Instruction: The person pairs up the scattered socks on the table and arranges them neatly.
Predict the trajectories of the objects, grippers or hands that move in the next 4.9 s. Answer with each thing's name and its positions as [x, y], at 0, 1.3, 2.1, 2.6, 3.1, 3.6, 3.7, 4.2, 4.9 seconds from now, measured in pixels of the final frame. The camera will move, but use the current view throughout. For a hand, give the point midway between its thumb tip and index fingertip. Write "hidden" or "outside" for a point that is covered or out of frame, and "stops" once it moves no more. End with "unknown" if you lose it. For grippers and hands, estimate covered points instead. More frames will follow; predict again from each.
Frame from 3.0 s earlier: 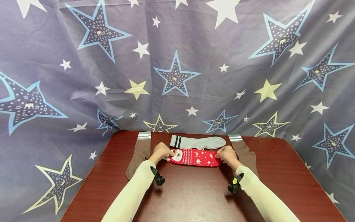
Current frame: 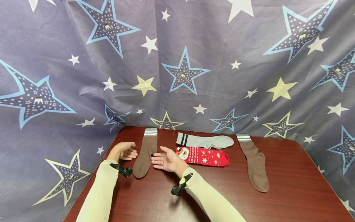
brown sock with striped cuff: [146, 153] [152, 153] [157, 154] [159, 155] [160, 154] [159, 152] [159, 151] stops
left hand: [132, 149] [144, 148] [149, 146] [149, 143] [148, 139] [143, 136] [142, 136] [142, 134] [139, 135]
right hand: [152, 151] [155, 154] [156, 155] [156, 160] [157, 163] [160, 162] [161, 161] [165, 159] [169, 158]

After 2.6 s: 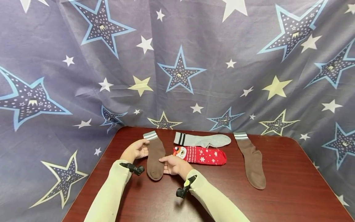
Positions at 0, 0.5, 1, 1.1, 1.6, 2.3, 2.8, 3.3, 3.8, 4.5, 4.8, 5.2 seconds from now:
brown sock with striped cuff: [155, 155] [156, 153] [155, 152] [155, 150] [154, 149] [156, 148] [156, 146] [158, 146] [160, 146] [165, 147] [167, 147] [171, 148]
left hand: [147, 143] [145, 139] [140, 136] [139, 136] [140, 135] [137, 135] [136, 135] [137, 138] [138, 139] [141, 140] [143, 140] [146, 139]
right hand: [154, 160] [155, 163] [157, 162] [158, 161] [162, 158] [166, 157] [169, 148] [172, 146] [176, 145] [183, 145] [186, 144] [189, 143]

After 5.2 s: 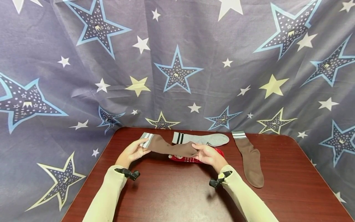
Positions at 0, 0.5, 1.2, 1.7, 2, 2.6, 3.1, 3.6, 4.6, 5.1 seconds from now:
brown sock with striped cuff: [169, 148] [175, 149] [180, 149] [185, 151] [188, 152] [193, 155] [196, 159] [198, 163] [199, 166] [199, 167]
left hand: [144, 139] [150, 139] [153, 144] unknown
right hand: [187, 143] [191, 143] [199, 143] [205, 144] [209, 144] [214, 148] [216, 151] [219, 156] [222, 163] [222, 163]

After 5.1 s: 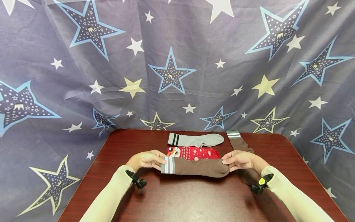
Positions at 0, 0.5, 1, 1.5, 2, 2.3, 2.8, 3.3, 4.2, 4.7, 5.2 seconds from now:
left hand: [164, 162] [163, 163] [162, 164] [162, 165] [161, 167] stops
right hand: [217, 162] [218, 164] [217, 165] [217, 167] [218, 168] [218, 171] [219, 174] stops

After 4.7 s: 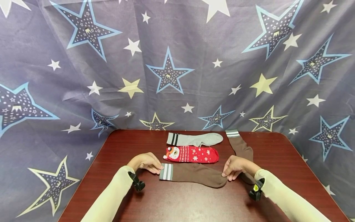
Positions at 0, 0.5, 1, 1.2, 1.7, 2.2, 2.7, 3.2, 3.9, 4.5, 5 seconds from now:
brown sock with striped cuff: [194, 173] [194, 173] [194, 173] [194, 173] [193, 173] [183, 171] stops
left hand: [158, 168] [159, 168] [159, 168] [159, 168] [159, 169] [157, 163] [177, 141] [202, 139] [219, 145] [223, 148] [225, 149]
right hand: [218, 175] [218, 174] [218, 174] [218, 174] [218, 174] [219, 170] [226, 146] [237, 134] [248, 138] [248, 144] [246, 148]

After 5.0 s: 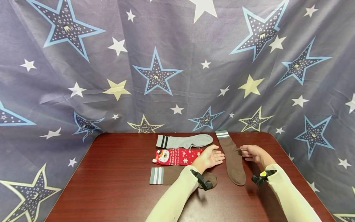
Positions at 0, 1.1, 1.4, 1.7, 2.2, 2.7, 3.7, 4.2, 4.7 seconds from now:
brown sock with striped cuff: [233, 157] [233, 158] [234, 157] [232, 158] [232, 158] [230, 160] [230, 166] [229, 164] [227, 157]
right hand: [235, 148] [232, 152] [233, 150] [232, 150] [228, 153] [228, 156] [227, 162] stops

